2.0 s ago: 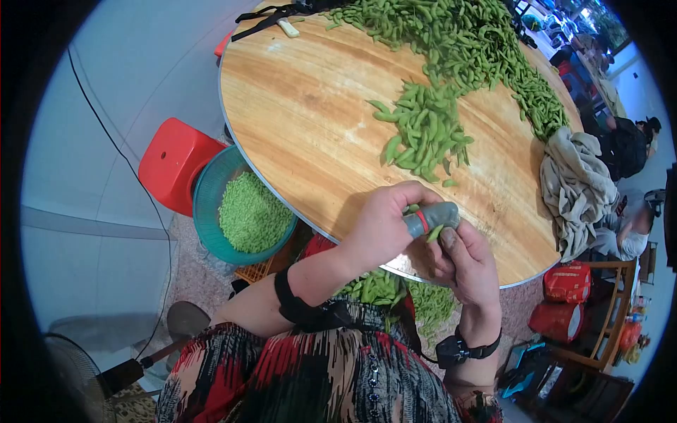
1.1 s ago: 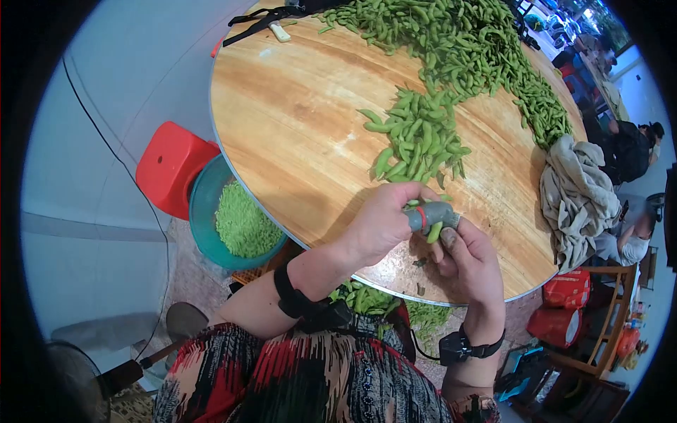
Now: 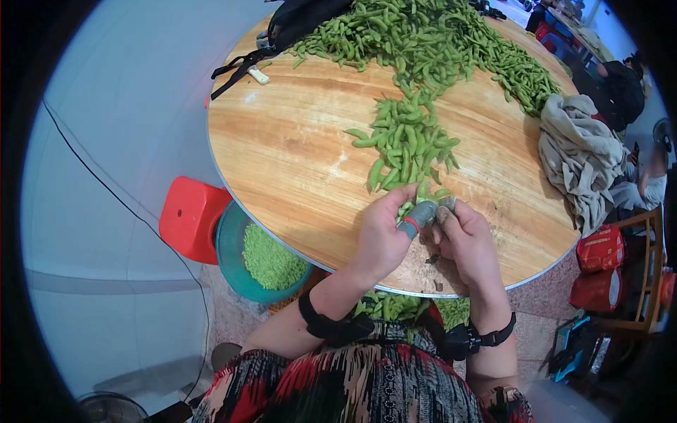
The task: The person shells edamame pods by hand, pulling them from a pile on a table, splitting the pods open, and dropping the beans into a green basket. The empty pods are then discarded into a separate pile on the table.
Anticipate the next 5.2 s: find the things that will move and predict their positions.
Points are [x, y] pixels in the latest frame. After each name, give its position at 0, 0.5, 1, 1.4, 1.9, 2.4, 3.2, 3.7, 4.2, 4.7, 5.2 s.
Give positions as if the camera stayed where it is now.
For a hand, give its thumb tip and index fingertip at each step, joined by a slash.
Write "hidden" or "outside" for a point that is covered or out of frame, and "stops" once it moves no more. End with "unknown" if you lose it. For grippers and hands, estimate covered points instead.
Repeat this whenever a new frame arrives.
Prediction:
small black-handled knife: [442, 220] [465, 213] [471, 230] [474, 215] [470, 221] [469, 241] [455, 195] [431, 239] [444, 268] [445, 247] [427, 198]
green edamame pod: [435, 201] [441, 215] [448, 228] [452, 221] [439, 231] [444, 238] hidden hidden hidden hidden hidden
green edamame pod: hidden hidden hidden [442, 194] [442, 194] [442, 194] [441, 193] [406, 234] [428, 241] [426, 237] hidden
handful of shelled beans: [405, 209] [422, 226] [417, 228] [419, 222] [422, 213] [420, 237] [239, 238] hidden hidden hidden hidden
left hand: [423, 213]/[425, 188] [433, 235]/[436, 184] [441, 241]/[450, 197] [446, 235]/[461, 197] [431, 231]/[432, 210] [439, 247]/[444, 234] [238, 232]/[241, 223] [379, 254]/[390, 233] [417, 236]/[423, 231] [432, 247]/[432, 241] [385, 232]/[394, 202]
right hand: [439, 211]/[435, 227] [445, 207]/[447, 220] [453, 231]/[451, 235] [458, 205]/[453, 212] [450, 208]/[448, 214] [457, 230]/[460, 227] [442, 198]/[464, 202] [411, 238]/[411, 245] [441, 247]/[432, 264] [436, 242]/[430, 251] [428, 206]/[432, 193]

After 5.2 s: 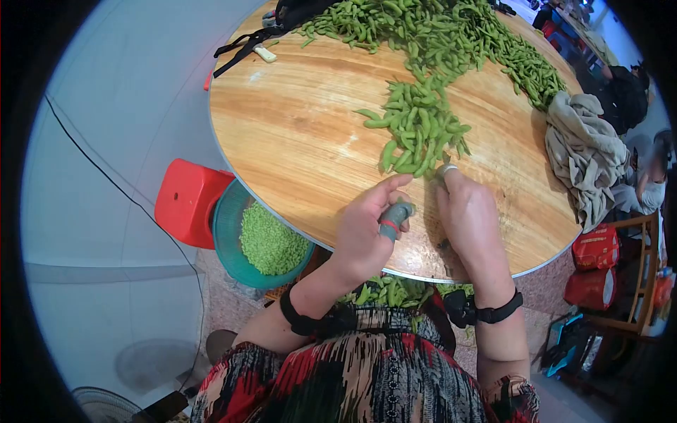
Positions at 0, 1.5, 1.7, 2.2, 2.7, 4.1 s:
small black-handled knife: [441, 182] [454, 247] [451, 248] [453, 234] [463, 248] [456, 244]
green edamame pod: [433, 173] [444, 207] [440, 224] [441, 208] [446, 222] hidden
left hand: [399, 214]/[410, 183] [443, 217]/[448, 217] [440, 215]/[446, 215] [436, 218]/[447, 198] [428, 243]/[449, 217] [434, 201]/[438, 200]
right hand: [442, 189]/[445, 176] [455, 222]/[441, 231] [449, 224]/[437, 229] [452, 213]/[446, 225] [456, 214]/[449, 214] [461, 215]/[444, 235]

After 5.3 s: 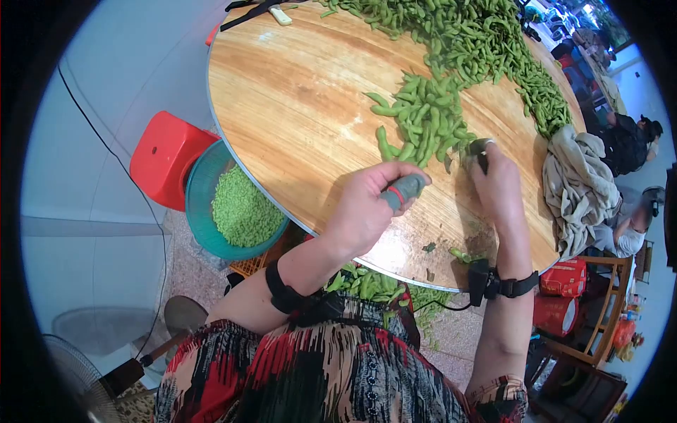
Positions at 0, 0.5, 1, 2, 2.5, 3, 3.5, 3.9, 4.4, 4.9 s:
small black-handled knife: [482, 162] [464, 246] [469, 184] [457, 255] [442, 258] [469, 171] [450, 214] [470, 225] [483, 231] [466, 227]
green edamame pod: [467, 151] [435, 247] [467, 261] hidden hidden hidden hidden hidden hidden hidden
green edamame pod: hidden [450, 192] [452, 192] [443, 226] [433, 234] [428, 239] hidden hidden hidden hidden
green edamame pod: hidden hidden hidden hidden hidden [456, 163] [432, 206] [447, 212] [464, 221] [445, 240]
handful of shelled beans: hidden [421, 238] hidden hidden hidden hidden hidden [421, 210] [444, 224] [435, 212]
left hand: [419, 188]/[427, 180] [438, 254]/[445, 218] [416, 247]/[444, 234] [439, 214]/[436, 213] [437, 225]/[434, 227] [422, 195]/[426, 178] [427, 198]/[433, 174] [444, 227]/[450, 189] [460, 231]/[476, 203] [412, 175]/[417, 181]
right hand: [471, 158]/[481, 154] [443, 242]/[448, 238] [471, 182]/[469, 171] [460, 233]/[444, 249] [445, 234]/[432, 237] [462, 172]/[461, 178] [431, 213]/[431, 208] [456, 219]/[450, 214] [471, 222]/[468, 220] [444, 249]/[454, 240]

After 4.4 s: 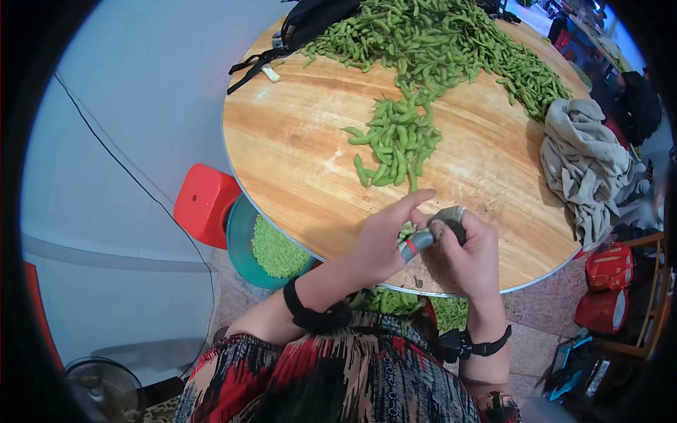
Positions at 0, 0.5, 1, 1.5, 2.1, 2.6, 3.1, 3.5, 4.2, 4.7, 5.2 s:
small black-handled knife: [455, 231] [430, 229] [409, 231] [418, 248] [428, 260] [427, 259] [424, 254] [437, 231] [438, 218] [432, 211] [453, 206]
green edamame pod: [429, 224] [410, 244] hidden hidden hidden hidden hidden hidden hidden hidden hidden
green edamame pod: [413, 182] [413, 182] [396, 207] [401, 216] [409, 227] [415, 236] [411, 223] [415, 197] [424, 197] [422, 192] [435, 210]
handful of shelled beans: [406, 229] [394, 220] [383, 210] [371, 200] [381, 209] [386, 208] [390, 206] [393, 205] [386, 195] [402, 205] [418, 215]
left hand: [426, 234]/[436, 204] [370, 191]/[376, 195] [378, 191]/[393, 186] [399, 197]/[389, 204] [412, 207]/[405, 214] [418, 227]/[410, 229] [408, 216]/[391, 220] [419, 213]/[416, 206] [411, 196]/[414, 181] [404, 199]/[408, 193] [423, 213]/[429, 201]
right hand: [438, 224]/[437, 223] [405, 252]/[423, 243] [403, 206]/[398, 222] [419, 223]/[407, 243] [432, 236]/[419, 251] [427, 231]/[411, 238] [423, 229]/[408, 234] [423, 221]/[415, 226] [419, 212]/[428, 212] [417, 208]/[426, 216] [434, 194]/[443, 194]

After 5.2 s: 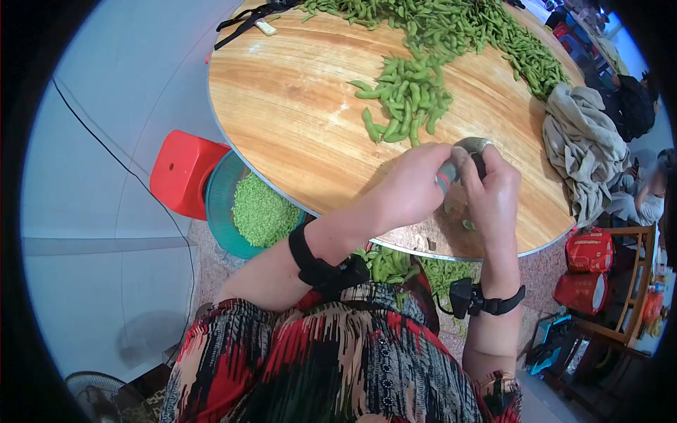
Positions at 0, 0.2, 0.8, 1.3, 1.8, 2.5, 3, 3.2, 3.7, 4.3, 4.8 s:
small black-handled knife: [476, 166] [491, 178] [503, 191] [506, 224] [436, 236] [419, 195] [421, 220] [431, 232] [443, 191] [459, 157] [452, 195]
green edamame pod: [457, 169] [461, 179] [474, 211] [478, 227] hidden hidden hidden hidden hidden hidden hidden
green edamame pod: hidden hidden hidden hidden hidden [399, 182] [408, 185] [416, 201] [426, 163] [433, 162] [439, 178]
handful of shelled beans: [437, 173] [443, 177] [444, 191] [445, 201] hidden hidden hidden hidden hidden hidden hidden
left hand: [442, 172]/[448, 160] [457, 187]/[455, 170] [472, 203]/[471, 202] [447, 210]/[452, 200] [334, 155]/[346, 149] [380, 172]/[397, 160] [406, 184]/[410, 179] [407, 182]/[421, 189] [425, 163]/[427, 152] [425, 176]/[430, 138] [424, 183]/[434, 169]
right hand: [459, 152]/[464, 153] [478, 167]/[480, 170] [489, 182]/[487, 183] [486, 230]/[478, 225] [428, 243]/[435, 234] [405, 184]/[402, 189] [418, 190]/[402, 196] [427, 202]/[407, 192] [441, 170]/[430, 173] [443, 154]/[440, 147] [447, 159]/[445, 149]

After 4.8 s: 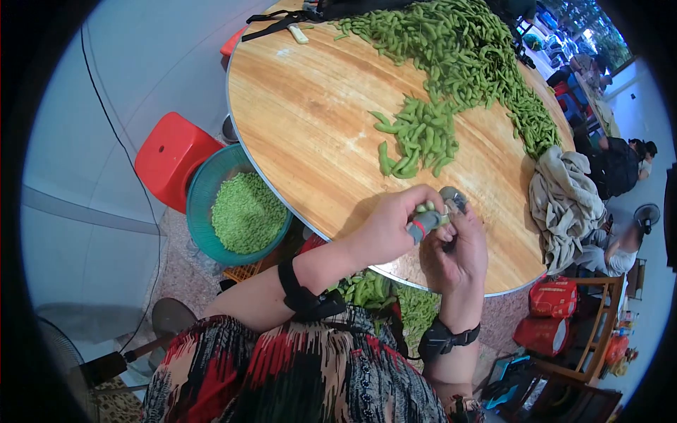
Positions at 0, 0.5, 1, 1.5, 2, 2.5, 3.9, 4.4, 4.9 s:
small black-handled knife: [451, 235] [441, 184] [468, 214] [448, 253] [444, 263] hidden [443, 244] [459, 226] [435, 184]
green edamame pod: hidden [427, 163] [458, 201] [438, 220] [437, 238] [437, 202] [438, 210] [428, 221] hidden
left hand: [432, 221]/[443, 211] [363, 152]/[374, 141] [437, 218]/[447, 186] [431, 205]/[439, 205] [446, 225]/[451, 224] [443, 212]/[443, 196] [433, 204]/[436, 195] [417, 223]/[428, 220] [381, 173]/[393, 179]
right hand: [452, 203]/[451, 194] [432, 184]/[431, 162] [460, 208]/[455, 208] [460, 226]/[442, 233] [447, 237]/[432, 236] [448, 221]/[438, 224] [452, 204]/[448, 205] [442, 214]/[441, 214] [430, 184]/[440, 183]

